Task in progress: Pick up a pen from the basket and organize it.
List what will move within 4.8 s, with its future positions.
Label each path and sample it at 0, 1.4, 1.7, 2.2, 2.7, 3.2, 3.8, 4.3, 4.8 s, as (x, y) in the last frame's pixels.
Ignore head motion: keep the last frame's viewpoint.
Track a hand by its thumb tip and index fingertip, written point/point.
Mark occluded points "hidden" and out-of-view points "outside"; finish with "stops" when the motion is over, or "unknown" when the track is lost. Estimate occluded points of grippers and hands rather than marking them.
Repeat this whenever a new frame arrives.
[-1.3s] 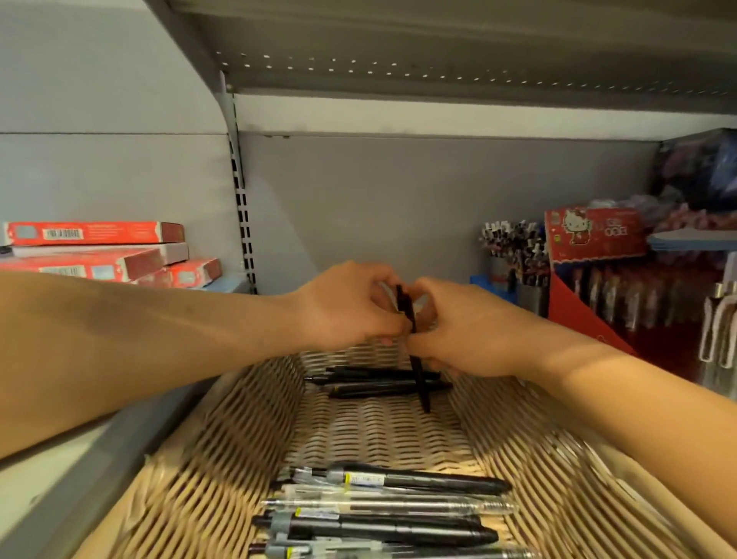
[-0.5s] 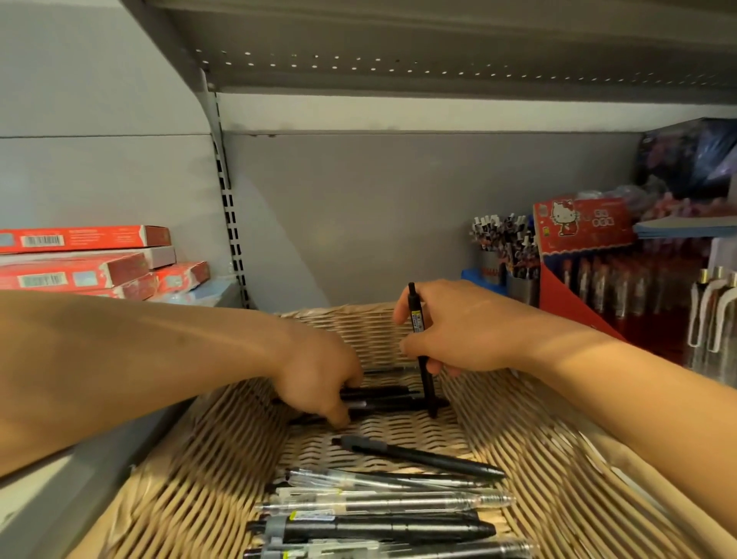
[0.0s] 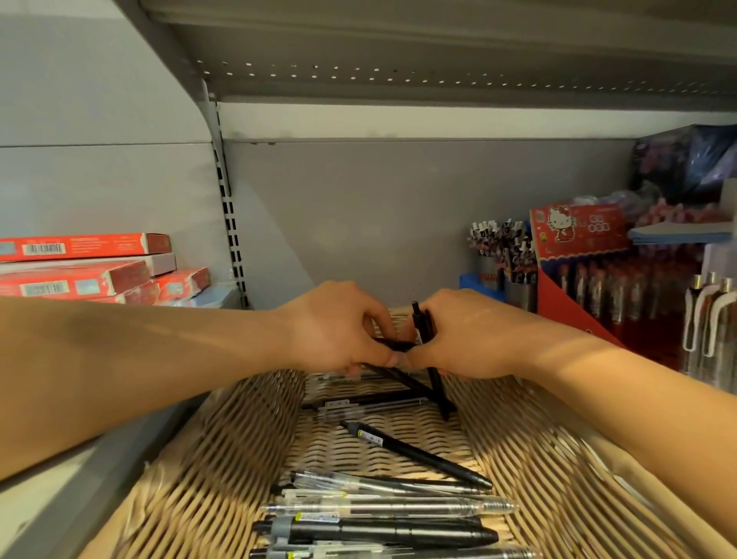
bunch of black and clear pens: (432, 362) (431, 378) (436, 378) (437, 370) (435, 366) (437, 365) (436, 363) (430, 372) (442, 367)
clear pen: hidden hidden hidden (383, 406) (383, 406) (373, 390) (406, 342) hidden hidden
clear pen: (373, 381) (373, 381) (373, 381) (373, 381) (373, 381) (373, 381) (373, 381) (359, 390) (387, 366)
black retractable pen: (366, 400) (363, 405) (359, 396) (413, 356) hidden hidden hidden hidden hidden
left hand: (401, 356)/(400, 339) (341, 428)/(346, 407) (339, 414)/(335, 405) (399, 341)/(405, 323) (354, 437)/(381, 410) (344, 394)/(362, 395) (395, 350)/(398, 317) (343, 417)/(360, 380) (399, 361)/(393, 356)
right hand: (390, 356)/(405, 357) (398, 375)/(390, 360) (399, 372)/(398, 362) (400, 362)/(402, 351) (394, 362)/(392, 355) (405, 363)/(398, 352) (398, 361)/(397, 346) (394, 378)/(396, 358) (401, 363)/(405, 356)

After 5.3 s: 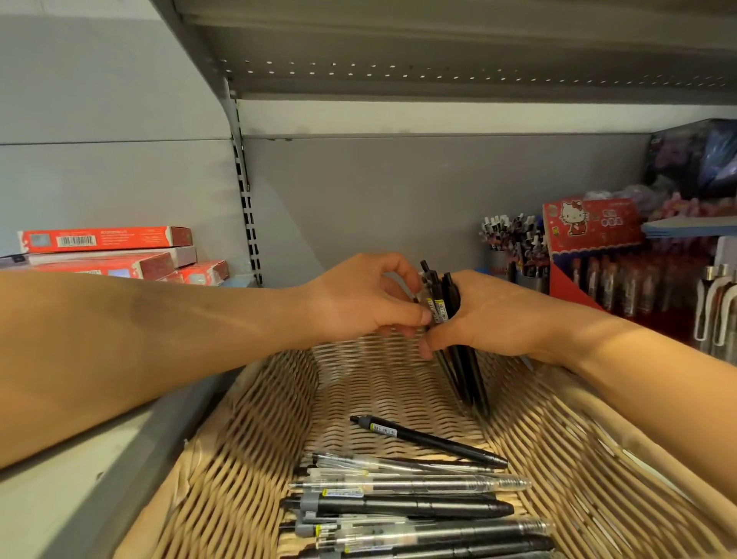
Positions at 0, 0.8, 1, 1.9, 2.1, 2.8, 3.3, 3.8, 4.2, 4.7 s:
bunch of black and clear pens: (456, 348) (454, 359) (456, 362) (456, 354) (454, 353) (453, 350) (452, 348) (450, 282) (2, 216) outside
black pen with gray clip: (430, 441) (427, 443) (420, 424) (440, 360) hidden hidden hidden hidden hidden hidden
left hand: (426, 320)/(420, 296) (374, 433)/(382, 417) (372, 417)/(373, 402) (416, 348)/(421, 346) (424, 394)/(416, 399) (404, 404)/(407, 389) (413, 341)/(422, 319) (437, 204)/(431, 195) outside unknown
right hand: (418, 352)/(415, 336) (420, 374)/(392, 325) (417, 379)/(417, 362) (419, 369)/(411, 342) (424, 361)/(416, 338) (421, 356)/(417, 335) (417, 351)/(406, 324) (409, 274)/(391, 239) outside outside

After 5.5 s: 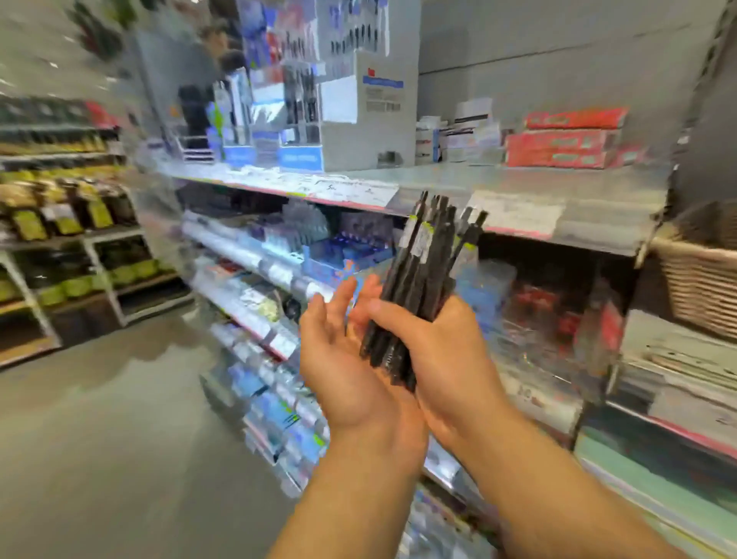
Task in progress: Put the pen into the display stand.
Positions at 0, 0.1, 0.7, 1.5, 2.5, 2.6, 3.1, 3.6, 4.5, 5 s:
bunch of black and clear pens: (421, 288) (357, 328) (22, 371) (122, 209) (185, 101) (185, 98) (205, 93) (206, 106) (191, 111) (212, 105)
black retractable pen: hidden hidden outside (97, 203) (163, 104) (166, 100) (171, 91) (192, 102) hidden hidden
left hand: (320, 291)/(362, 274) (265, 330)/(305, 309) outside (95, 203)/(95, 185) (164, 97)/(154, 89) (161, 90)/(151, 73) (175, 90)/(157, 63) (188, 101)/(188, 79) (185, 97)/(176, 75) (173, 94)/(160, 84)
right hand: (360, 311)/(369, 293) (303, 348)/(310, 329) outside (104, 217)/(93, 209) (181, 112)/(178, 103) (180, 106)/(178, 97) (201, 97)/(200, 86) (200, 111)/(204, 108) (187, 120)/(189, 114) (208, 105)/(207, 99)

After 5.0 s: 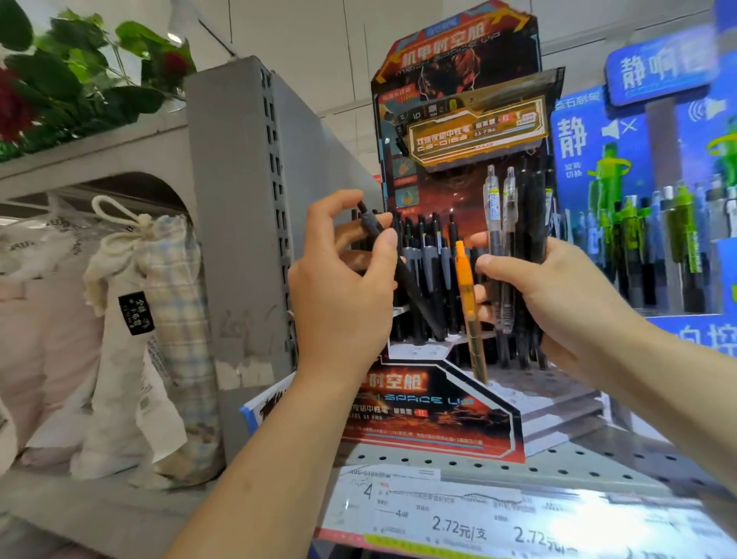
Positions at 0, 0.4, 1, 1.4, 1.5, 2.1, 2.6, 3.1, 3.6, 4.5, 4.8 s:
bunch of black and clear pens: (518, 254) (518, 250) (515, 256) (502, 266) (497, 267) (623, 167) (643, 159) (638, 161) (648, 151) (637, 162) (628, 166)
black pen with gray clip: (403, 272) (421, 280) hidden hidden hidden hidden hidden hidden hidden hidden hidden
clear pen: (494, 248) (487, 248) (463, 265) (449, 277) (447, 278) (508, 238) (559, 294) (560, 297) (561, 302) (561, 308) (551, 312)
clear pen: hidden hidden hidden hidden hidden (606, 156) (626, 160) (617, 165) (626, 155) (611, 170) (600, 173)
left hand: (387, 227)/(366, 193) (415, 244)/(411, 199) (435, 272)/(427, 224) (426, 232)/(424, 223) (424, 233)/(423, 227) (481, 189)/(478, 145) (581, 233)/(562, 225) (584, 228)/(567, 235) (576, 223)/(557, 235) (535, 225)/(534, 241) (536, 227)/(516, 248)
right hand: (478, 255)/(471, 242) (473, 259)/(464, 241) (465, 268)/(454, 254) (452, 283)/(443, 272) (448, 290)/(440, 276) (553, 194)/(555, 172) (583, 177)/(583, 158) (580, 180)/(576, 162) (587, 171)/(583, 154) (571, 182)/(565, 164) (563, 182)/(558, 162)

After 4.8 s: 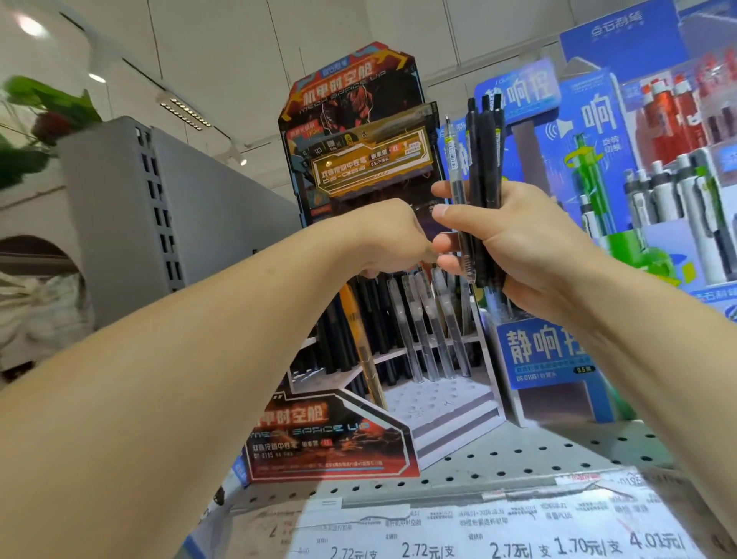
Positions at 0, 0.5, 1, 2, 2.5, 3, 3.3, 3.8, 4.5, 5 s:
bunch of black and clear pens: (481, 190) (440, 238) (418, 248) (456, 215) (451, 223) (442, 245) (433, 244) (427, 250) (412, 262) (420, 263)
clear pen: (458, 198) (416, 242) (386, 259) (389, 332) (387, 339) stops
black pen with gray clip: hidden hidden hidden hidden hidden (429, 259) (421, 261) (407, 273) (251, 223) (278, 297)
left hand: (429, 247)/(414, 267) (364, 209)/(381, 198) (358, 215)/(364, 200) (384, 266)/(386, 250) (377, 272)/(378, 286) (372, 276)/(382, 295) (353, 240)/(362, 230) (360, 224)/(372, 201) (232, 179)/(190, 145) (270, 255)/(243, 209)
right hand: (432, 208)/(429, 190) (393, 260)/(387, 249) (373, 266)/(370, 276) (417, 230)/(412, 209) (414, 243)/(406, 224) (401, 259)/(391, 252) (396, 255)/(384, 257) (391, 267)/(364, 276) (374, 268)/(358, 272) (390, 264)/(393, 269)

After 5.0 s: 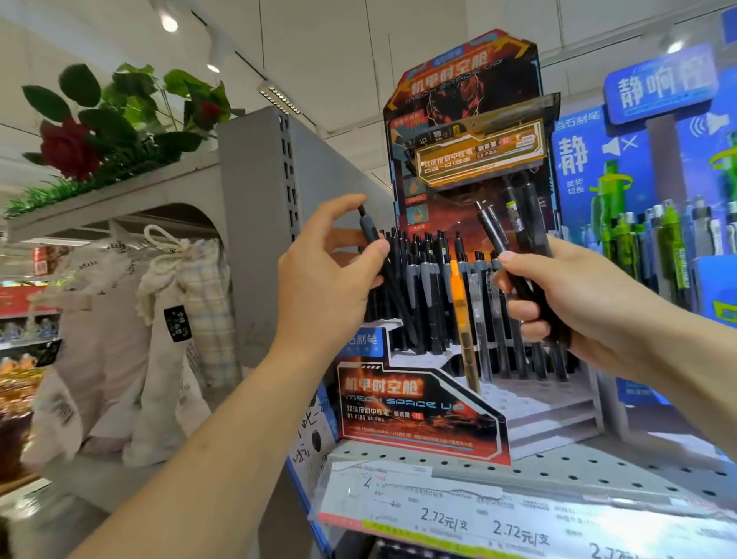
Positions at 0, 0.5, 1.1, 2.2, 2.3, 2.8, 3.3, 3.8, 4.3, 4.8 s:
bunch of black and clear pens: (530, 259) (509, 277) (508, 274) (489, 255) (489, 252) (503, 261) (500, 276) (507, 261) (519, 256) (517, 260)
black pen with gray clip: (390, 277) (407, 298) (407, 299) (408, 308) stops
black retractable pen: (510, 267) (485, 289) (478, 283) (319, 250) (329, 259) (363, 263) (373, 276) (378, 274) hidden hidden
black retractable pen: hidden hidden hidden (476, 251) (475, 249) (485, 257) (484, 274) (487, 267) (468, 255) (361, 221)
left hand: (385, 237)/(369, 192) (416, 287)/(407, 238) (420, 295)/(398, 228) (294, 207)/(268, 183) (313, 220)/(292, 196) (359, 212)/(355, 189) (364, 267)/(381, 219) (378, 247)/(387, 211) (453, 221)/(429, 190) (333, 189)/(304, 146)
right hand: (496, 257)/(500, 263) (475, 278)/(468, 297) (470, 277)/(451, 248) (468, 246)/(465, 253) (472, 244)/(475, 260) (484, 267)/(464, 253) (475, 272)/(455, 245) (476, 264)/(461, 230) (461, 275)/(446, 224) (470, 251)/(443, 228)

